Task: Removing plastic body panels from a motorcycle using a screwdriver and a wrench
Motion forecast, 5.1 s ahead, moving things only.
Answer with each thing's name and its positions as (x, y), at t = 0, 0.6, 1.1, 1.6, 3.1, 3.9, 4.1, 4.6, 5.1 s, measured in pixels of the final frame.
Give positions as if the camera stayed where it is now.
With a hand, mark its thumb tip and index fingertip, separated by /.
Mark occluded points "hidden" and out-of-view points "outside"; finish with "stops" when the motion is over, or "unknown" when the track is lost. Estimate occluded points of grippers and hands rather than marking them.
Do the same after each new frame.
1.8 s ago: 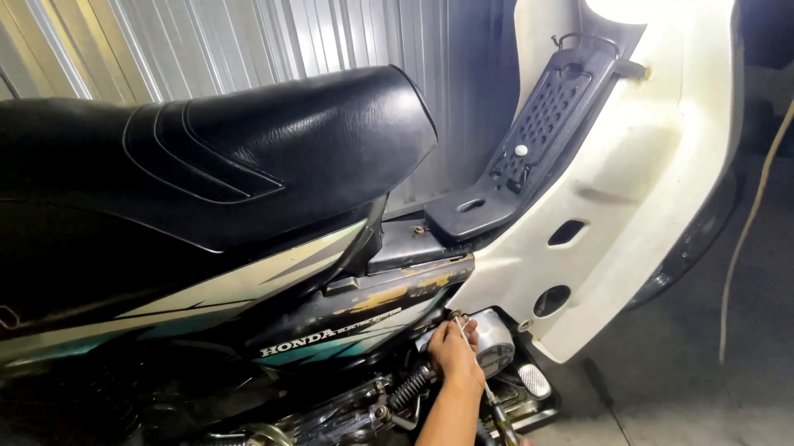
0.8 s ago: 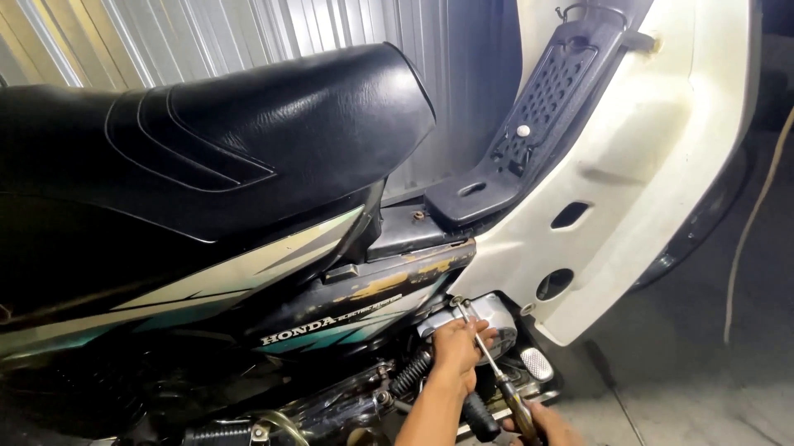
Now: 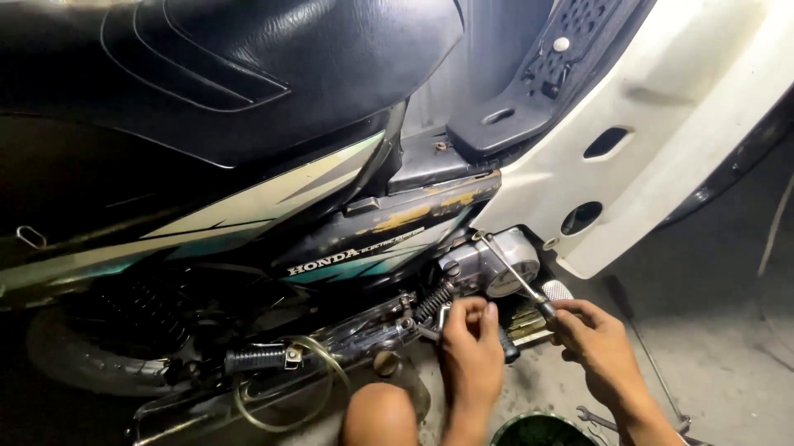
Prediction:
long screwdriver: (536, 301) (541, 295) (543, 300) (533, 309) (531, 315) (522, 311) stops
right hand: (557, 312)/(548, 310) (561, 307)/(552, 305) (552, 313)/(550, 306) (556, 325)/(546, 325) (549, 325)/(535, 318) (525, 328)/(528, 318) (530, 331)/(532, 312) (532, 330)/(530, 310) (543, 322)/(529, 306)

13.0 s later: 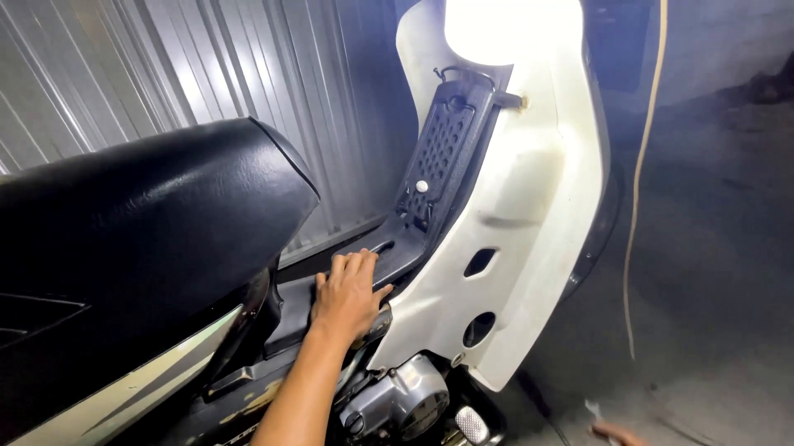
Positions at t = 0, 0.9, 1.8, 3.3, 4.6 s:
small open-end wrench: (598, 418) (542, 126) (548, 128) (549, 110) (554, 120)
small metal bolt: (522, 102) (522, 102) (541, 111) stops
left hand: (392, 288)/(377, 260) (409, 286)/(393, 260) (405, 292)/(388, 262) (405, 287)/(389, 261) (462, 307)/(426, 245)
right hand: outside/(596, 400) (546, 141)/(546, 132) (549, 154)/(548, 117) (551, 121)/(547, 118) (559, 132)/(552, 120)

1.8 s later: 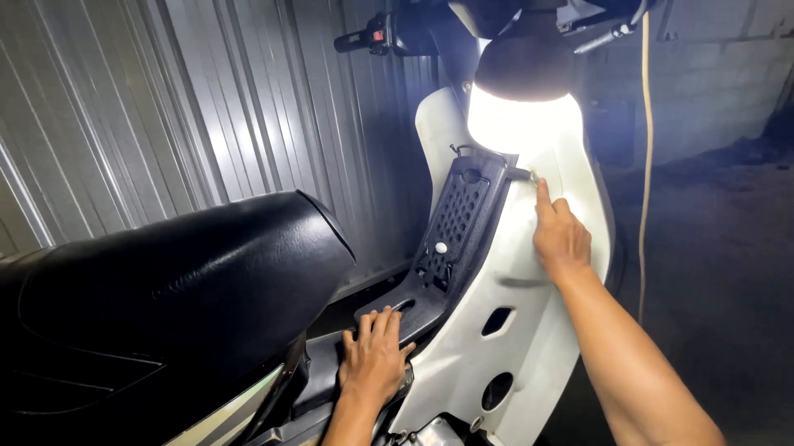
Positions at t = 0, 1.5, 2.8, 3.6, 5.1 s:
small open-end wrench: (541, 190) (540, 175) (545, 183) (543, 157) (541, 183)
left hand: (412, 341)/(396, 311) (413, 336)/(398, 310) (468, 357)/(433, 295) stops
right hand: (543, 212)/(541, 180) (543, 185)/(539, 181) (551, 194)/(544, 182) (538, 184)/(535, 183) (547, 200)/(547, 195)

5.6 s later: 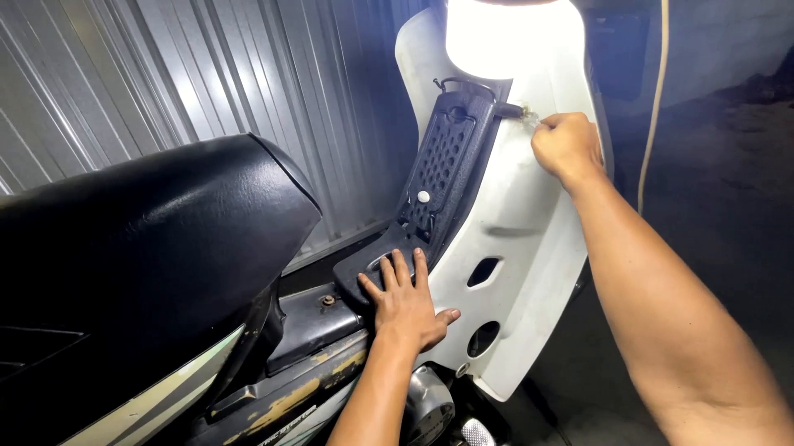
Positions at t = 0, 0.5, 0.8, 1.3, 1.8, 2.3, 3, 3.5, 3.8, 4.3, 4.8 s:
small open-end wrench: (537, 123) (540, 122) (548, 125) (545, 97) (523, 111) (540, 100) (545, 100) (544, 103) (544, 103) (551, 107) (525, 116)
left hand: (455, 314)/(416, 254) (455, 312)/(417, 253) (455, 313)/(416, 253) (456, 313)/(416, 254) (455, 314)/(415, 255) (454, 313)/(415, 254) (428, 298)/(418, 252) (392, 303)/(405, 268) (393, 304)/(395, 273) (396, 303)/(397, 273) (402, 302)/(395, 275)
right hand: (542, 135)/(534, 138) (540, 130)/(536, 129) (535, 135)/(535, 133) (527, 112)/(531, 126) (529, 118)/(532, 112) (525, 111)/(529, 124) (532, 110)/(520, 129) (533, 115)/(534, 111) (531, 107)/(525, 128) (537, 111)/(530, 127) (534, 128)/(531, 117)

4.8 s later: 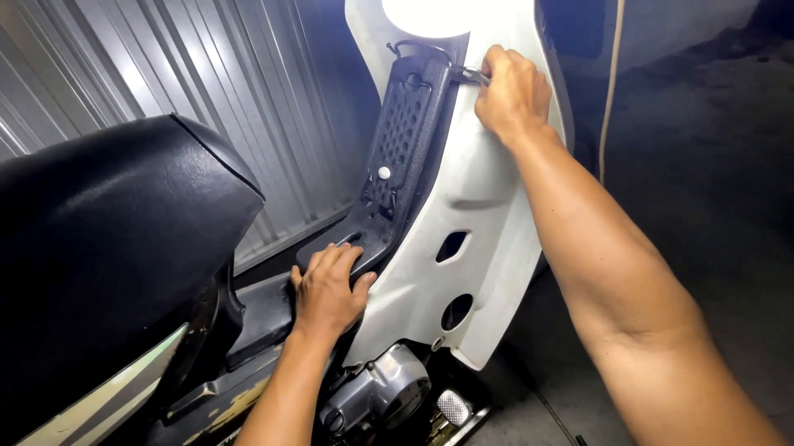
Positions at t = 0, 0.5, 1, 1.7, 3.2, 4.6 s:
small open-end wrench: (483, 79) (502, 65) (509, 62) (491, 74) (525, 71) (544, 235)
small metal bolt: hidden hidden hidden hidden (487, 81) (493, 202)
right hand: (492, 92)/(489, 80) (490, 81)/(492, 82) (493, 73)/(488, 92) (497, 94)/(498, 84) (493, 77)/(498, 86) (492, 210)/(498, 204)

